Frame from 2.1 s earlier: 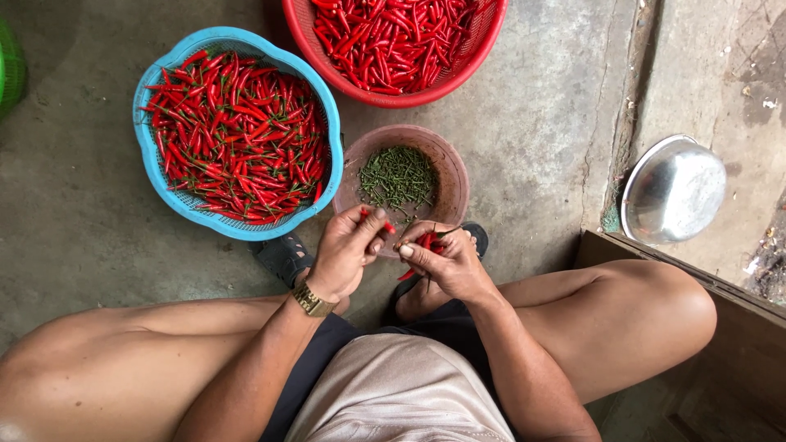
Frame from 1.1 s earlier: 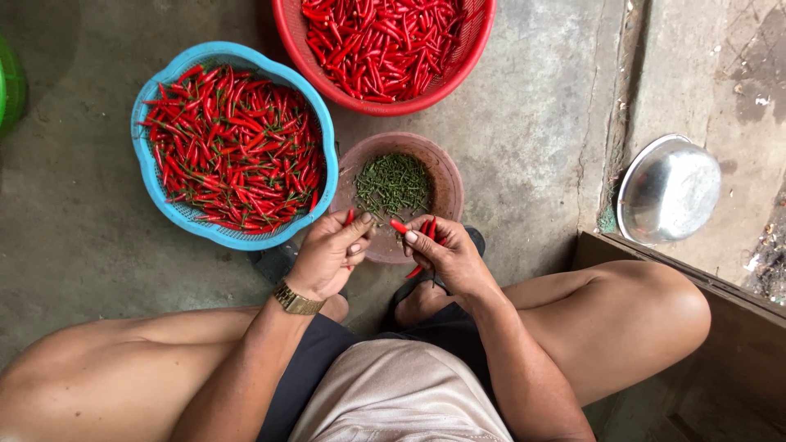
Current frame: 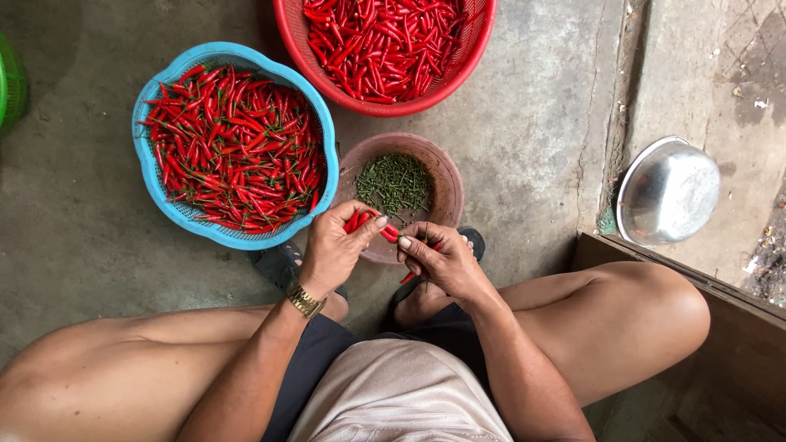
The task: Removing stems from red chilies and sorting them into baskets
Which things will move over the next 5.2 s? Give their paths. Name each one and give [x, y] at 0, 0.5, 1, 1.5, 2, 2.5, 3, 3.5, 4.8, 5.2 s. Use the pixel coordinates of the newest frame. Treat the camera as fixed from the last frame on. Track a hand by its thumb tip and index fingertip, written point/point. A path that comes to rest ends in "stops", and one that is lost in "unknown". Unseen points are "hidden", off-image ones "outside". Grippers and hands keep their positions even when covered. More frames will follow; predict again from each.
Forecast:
handful of red chilies: [400, 241] [397, 247] [398, 244] [433, 246] [422, 241] [406, 241] [413, 238] [411, 226] [413, 227] [396, 236]
bunch of destemmed red chilies: [357, 222] [366, 222] [358, 222] [360, 121] hidden hidden hidden hidden hidden hidden
left hand: [384, 220]/[381, 224] [386, 219]/[383, 227] [384, 219]/[382, 220] [352, 95]/[366, 100] [400, 244]/[396, 236] [377, 225]/[375, 222] [402, 241]/[398, 234] [387, 226]/[387, 224] [376, 213]/[375, 220] [401, 233]/[397, 227]
right hand: [402, 235]/[396, 246] [404, 247]/[396, 261] [400, 250]/[398, 266] [428, 216]/[419, 225] [426, 210]/[416, 215] [396, 235]/[398, 251] [420, 210]/[414, 219] [410, 226]/[414, 223] [408, 234]/[403, 201] [397, 246]/[403, 195]

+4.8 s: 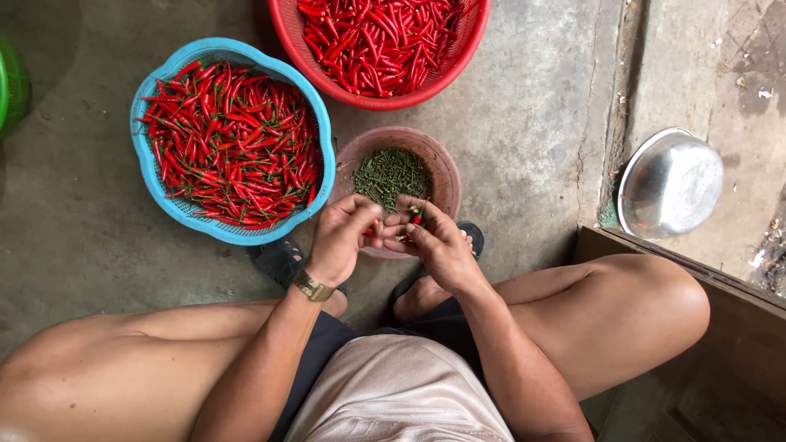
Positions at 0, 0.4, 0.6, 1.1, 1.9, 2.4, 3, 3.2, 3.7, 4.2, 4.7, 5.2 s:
handful of red chilies: [414, 221] [396, 230] [394, 227] [399, 223] [430, 228] [411, 232] [394, 220] [387, 228] hidden hidden hidden hidden
left hand: [376, 208]/[375, 215] [401, 228]/[397, 222] [392, 219]/[387, 218] [397, 221]/[396, 216] [379, 205]/[383, 212] [416, 234]/[412, 229] [394, 217]/[392, 212] [389, 205]/[392, 208] [315, 96]/[296, 52] [156, 267]/[105, 191] [202, 320]/[157, 239] [229, 233]/[230, 221]
right hand: [409, 228]/[403, 195] [398, 241]/[403, 189] [406, 226]/[400, 223] [403, 226]/[399, 227] [440, 203]/[417, 190] [443, 203]/[419, 175] [410, 226]/[406, 226] [408, 225]/[404, 227] [411, 226]/[407, 223] [298, 189]/[276, 163] [285, 158]/[262, 125] [242, 173]/[250, 150]

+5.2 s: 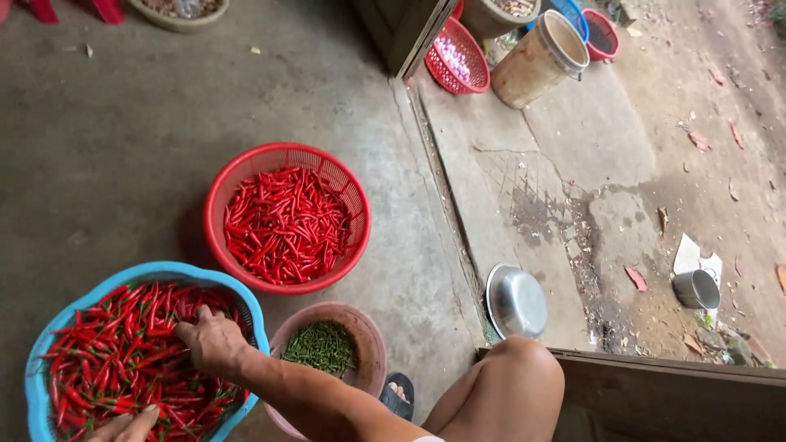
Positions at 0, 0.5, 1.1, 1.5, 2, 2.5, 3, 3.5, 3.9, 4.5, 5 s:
handful of red chilies: hidden [209, 344] [354, 365] [358, 383] [352, 367] [346, 369] [354, 351] [353, 350] [358, 344] [340, 370] [340, 366]
left hand: [151, 422]/[153, 406] [170, 415]/[172, 382] [284, 405]/[281, 376] [332, 378]/[337, 367] [318, 366]/[318, 365] [320, 355]/[327, 361] [329, 357]/[330, 358] [327, 358]/[324, 360] [314, 350]/[315, 361] [336, 361]/[332, 358] [321, 353]/[319, 361]
right hand: [186, 338]/[191, 317] [200, 345]/[198, 351] [347, 371]/[338, 367] [351, 387]/[348, 383] [351, 365]/[342, 364] [342, 377]/[342, 382] [347, 350]/[347, 356] [345, 355]/[349, 354] [349, 350]/[351, 348] [333, 375]/[334, 371] [343, 355]/[337, 367]

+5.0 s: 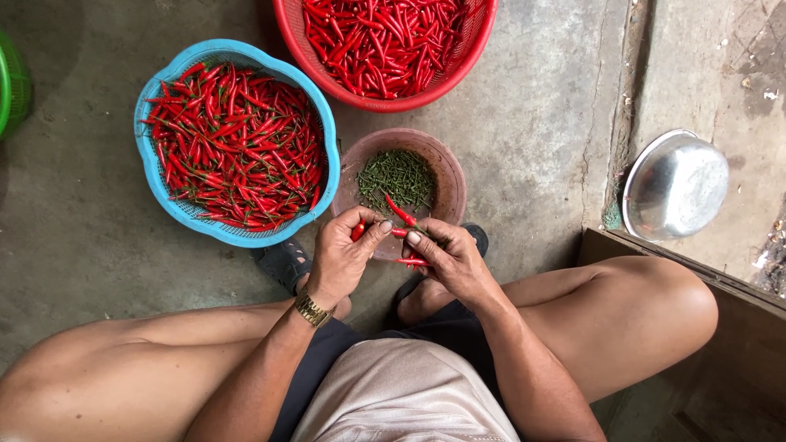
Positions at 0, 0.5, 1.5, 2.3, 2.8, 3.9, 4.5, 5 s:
handful of red chilies: [407, 243] [412, 259] [402, 244] [399, 230] [400, 227] [440, 217] [400, 227] [424, 231]
left hand: [388, 224]/[385, 230] [372, 211]/[382, 221] [379, 214]/[377, 226] [397, 229]/[390, 224] [389, 221]/[386, 221] [425, 207]/[418, 177] [383, 218]/[378, 223] [372, 209]/[379, 216]
right hand: [413, 233]/[404, 242] [412, 240]/[404, 247] [407, 239]/[406, 251] [419, 218]/[407, 221] [414, 225]/[412, 229] [447, 204]/[444, 211] [408, 233]/[399, 236] [444, 202]/[420, 190]

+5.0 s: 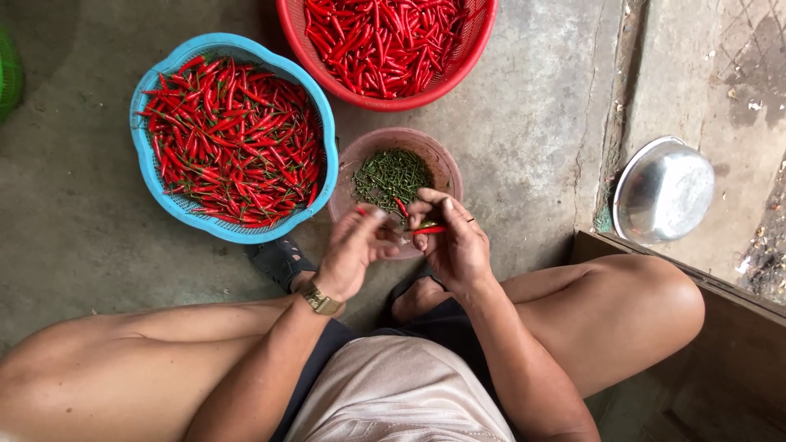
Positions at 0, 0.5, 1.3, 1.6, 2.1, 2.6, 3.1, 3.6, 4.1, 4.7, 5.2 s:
handful of red chilies: [426, 230] [411, 228] [392, 229] [391, 226] [367, 109] hidden hidden hidden hidden hidden hidden
single red chili: [402, 207] [402, 207] [402, 207] [402, 207] [402, 207] [385, 190] [371, 176] [367, 126] hidden hidden hidden
left hand: [375, 207]/[382, 214] [408, 228]/[406, 221] [382, 215]/[385, 208] [388, 213]/[387, 206] [354, 117]/[350, 103] [364, 169]/[358, 162] [377, 177]/[378, 180] [357, 122]/[365, 124] [72, 263]/[15, 198] [57, 339]/outside [81, 324]/[6, 256]
right hand: [447, 201]/[423, 189] [431, 212]/[411, 191] [419, 222]/[413, 234] [411, 233]/[407, 245] [417, 216]/[415, 217] [408, 211]/[416, 204] [393, 190]/[391, 188] [401, 183]/[401, 184] [266, 188]/[241, 153] [198, 162]/[194, 119] [219, 175]/[204, 148]

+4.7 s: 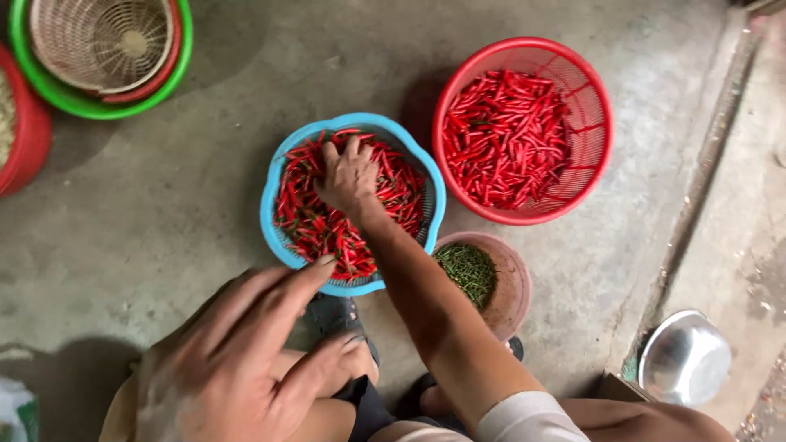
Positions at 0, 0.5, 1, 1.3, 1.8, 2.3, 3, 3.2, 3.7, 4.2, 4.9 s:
handful of red chilies: hidden [332, 178] [400, 204] [433, 232] [522, 340] [532, 339] [536, 323] [531, 324] [533, 322] [544, 314] [526, 315]
left hand: [347, 343]/[326, 266] [355, 333]/[340, 255] [373, 305]/[363, 238] [408, 294]/[407, 251] [518, 332]/[518, 327] [513, 314]/[516, 305] [517, 313]/[514, 309] [513, 303]/[510, 307] [516, 308]/[509, 313] [489, 294]/[501, 268] [497, 297]/[494, 295]
right hand: [321, 179]/[335, 143] [349, 201]/[344, 172] [382, 206]/[379, 204] [429, 227]/[420, 230] [522, 332]/[508, 331] [538, 327]/[525, 330] [544, 311]/[531, 305] [537, 317]/[525, 309] [528, 320]/[528, 313] [550, 309]/[548, 303] [533, 314]/[532, 307]

